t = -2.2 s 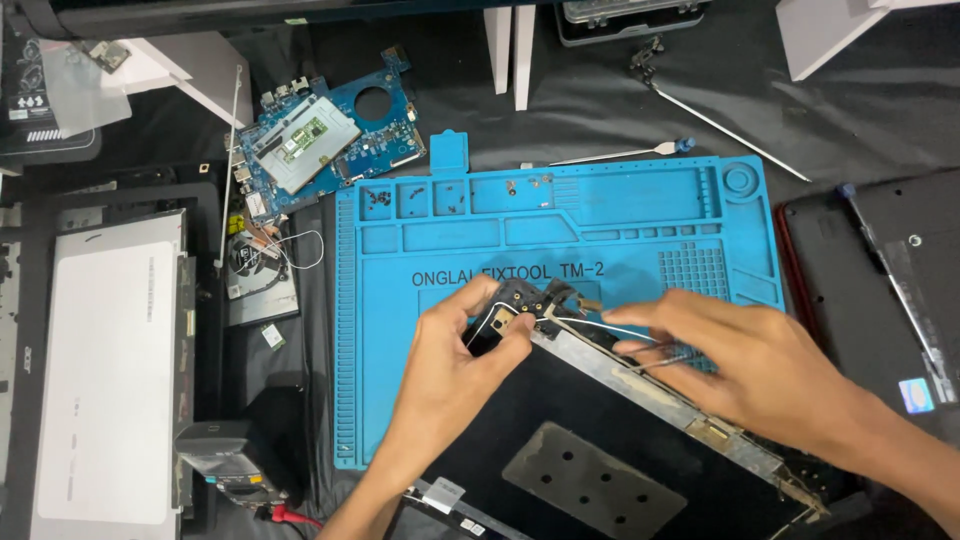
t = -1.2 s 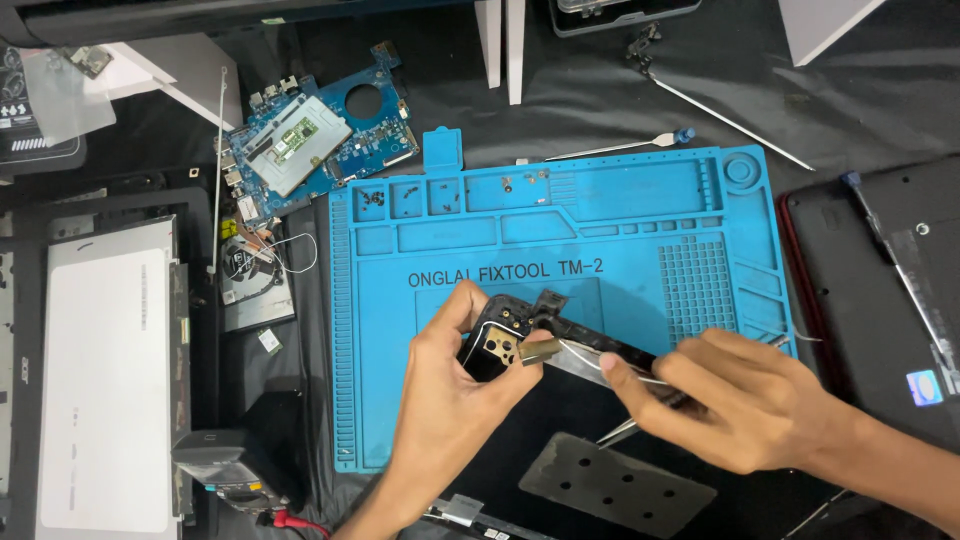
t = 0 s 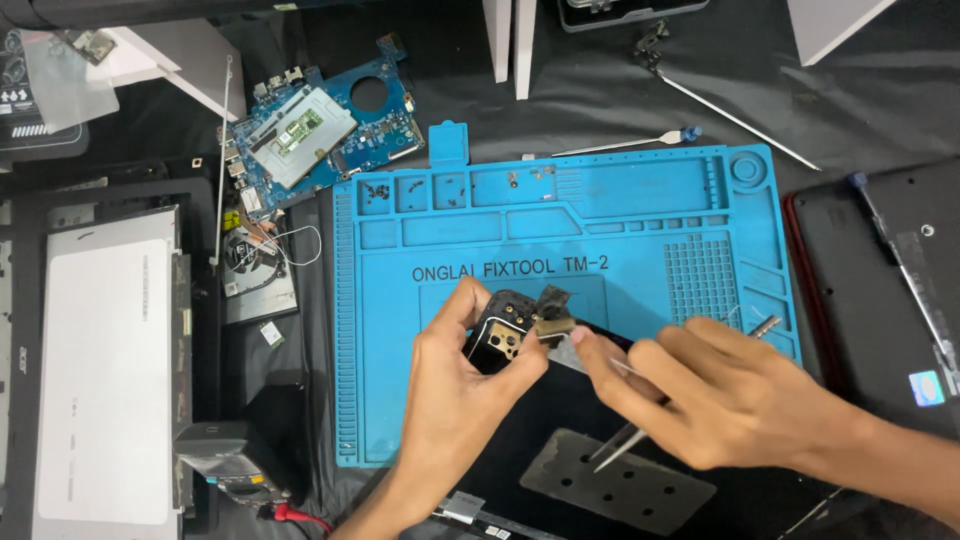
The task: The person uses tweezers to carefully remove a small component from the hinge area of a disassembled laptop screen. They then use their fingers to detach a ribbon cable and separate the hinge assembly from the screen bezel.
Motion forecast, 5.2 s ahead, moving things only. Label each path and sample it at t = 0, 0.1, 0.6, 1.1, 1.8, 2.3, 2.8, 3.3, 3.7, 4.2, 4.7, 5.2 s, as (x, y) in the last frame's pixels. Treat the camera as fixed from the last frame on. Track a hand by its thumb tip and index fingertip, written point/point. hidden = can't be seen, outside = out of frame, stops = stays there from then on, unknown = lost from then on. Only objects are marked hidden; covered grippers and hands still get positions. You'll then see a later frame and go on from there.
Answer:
black laptop screen lid with hinges: (618, 455) (616, 454) (612, 453) (593, 428) (586, 408) stops
metal tweezers: (682, 396) (681, 402) (693, 391) (628, 306) (626, 302) (629, 297) (635, 291) (630, 288) (619, 298) (615, 297) (599, 302) (604, 303)
thin white and black wires: (624, 368) (625, 376) (628, 358) (582, 305) (576, 304) (574, 302) (577, 302) (574, 300) (573, 307) stops
left hand: (539, 335)/(504, 339) (545, 331)/(505, 343) (544, 338)/(503, 336) (526, 284)/(476, 273) (512, 341)/(532, 285) (504, 337)/(532, 282) (502, 341)/(535, 282) (510, 336)/(532, 287) (520, 338)/(536, 290) (516, 346)/(534, 292) stops
right hand: (636, 362)/(589, 337) (642, 368)/(592, 342) (662, 362)/(598, 345) (626, 326)/(555, 294) (602, 329)/(565, 291) (606, 325)/(570, 293) (603, 321)/(572, 291) (586, 310)/(577, 293) (585, 321)/(569, 304) (579, 316)/(567, 294) (564, 319)/(563, 298) (573, 315)/(563, 298)

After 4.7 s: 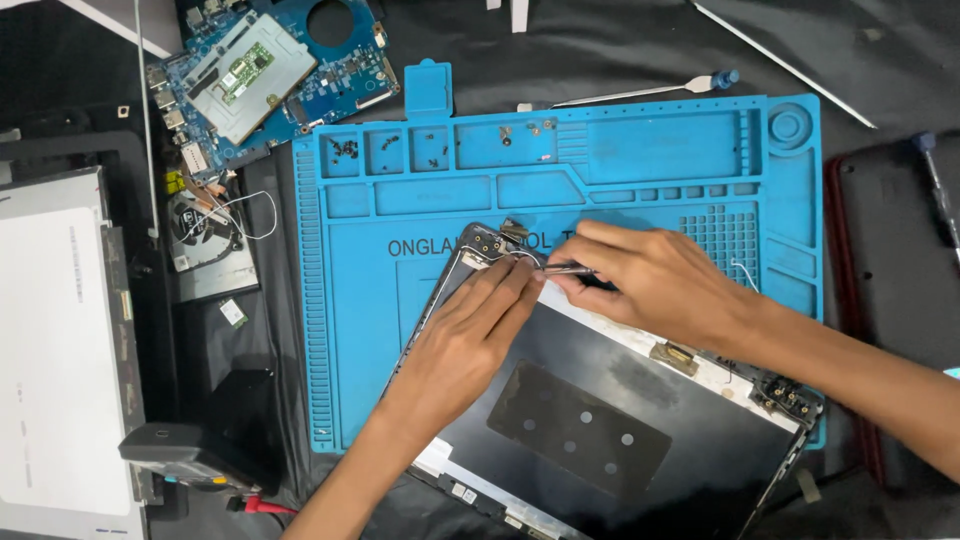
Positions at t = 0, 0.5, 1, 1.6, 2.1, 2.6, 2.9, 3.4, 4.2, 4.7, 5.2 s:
metal tweezers: (603, 273) (608, 274) (629, 271) (629, 283) (630, 274) (621, 269) (622, 277) (618, 267) (676, 265) (661, 239) (664, 236)
thin white and black wires: (574, 279) (571, 280) (573, 276) (574, 287) (575, 279) (575, 275) (569, 284) (568, 275) (590, 292) stops
right hand: (561, 293)/(561, 267) (572, 289)/(561, 265) (586, 289)/(575, 267) (579, 305)/(580, 287) (589, 294)/(593, 274) (582, 285)/(571, 261) (583, 298)/(573, 274) (576, 279)/(580, 259) (622, 273)/(631, 239) (632, 252)/(625, 209) (633, 248)/(631, 210)

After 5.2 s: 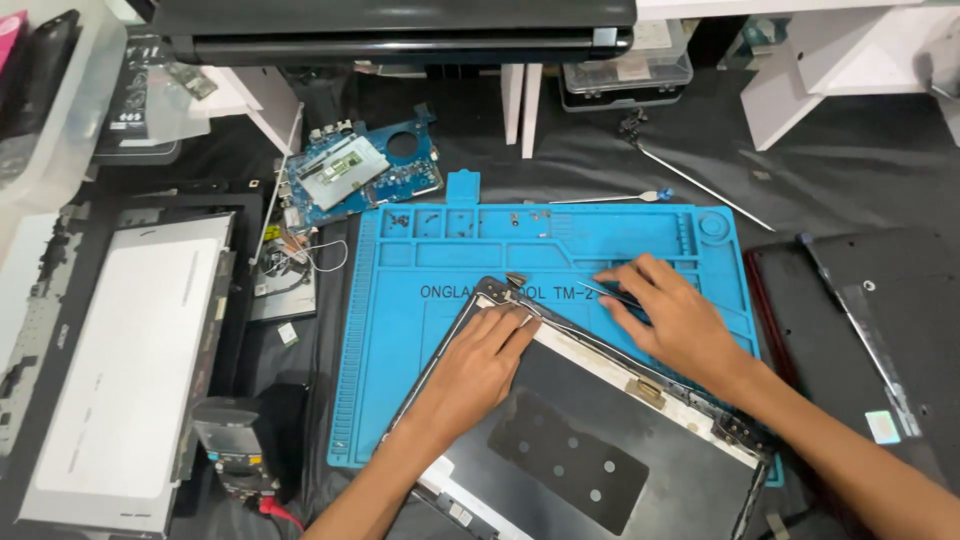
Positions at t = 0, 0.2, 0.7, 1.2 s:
left hand: (511, 356)/(532, 319) (511, 359)/(541, 318) (512, 362)/(543, 315) (524, 358)/(552, 310)
right hand: (605, 306)/(603, 279) (603, 306)/(601, 278) (601, 305)/(598, 277) (604, 309)/(601, 300)

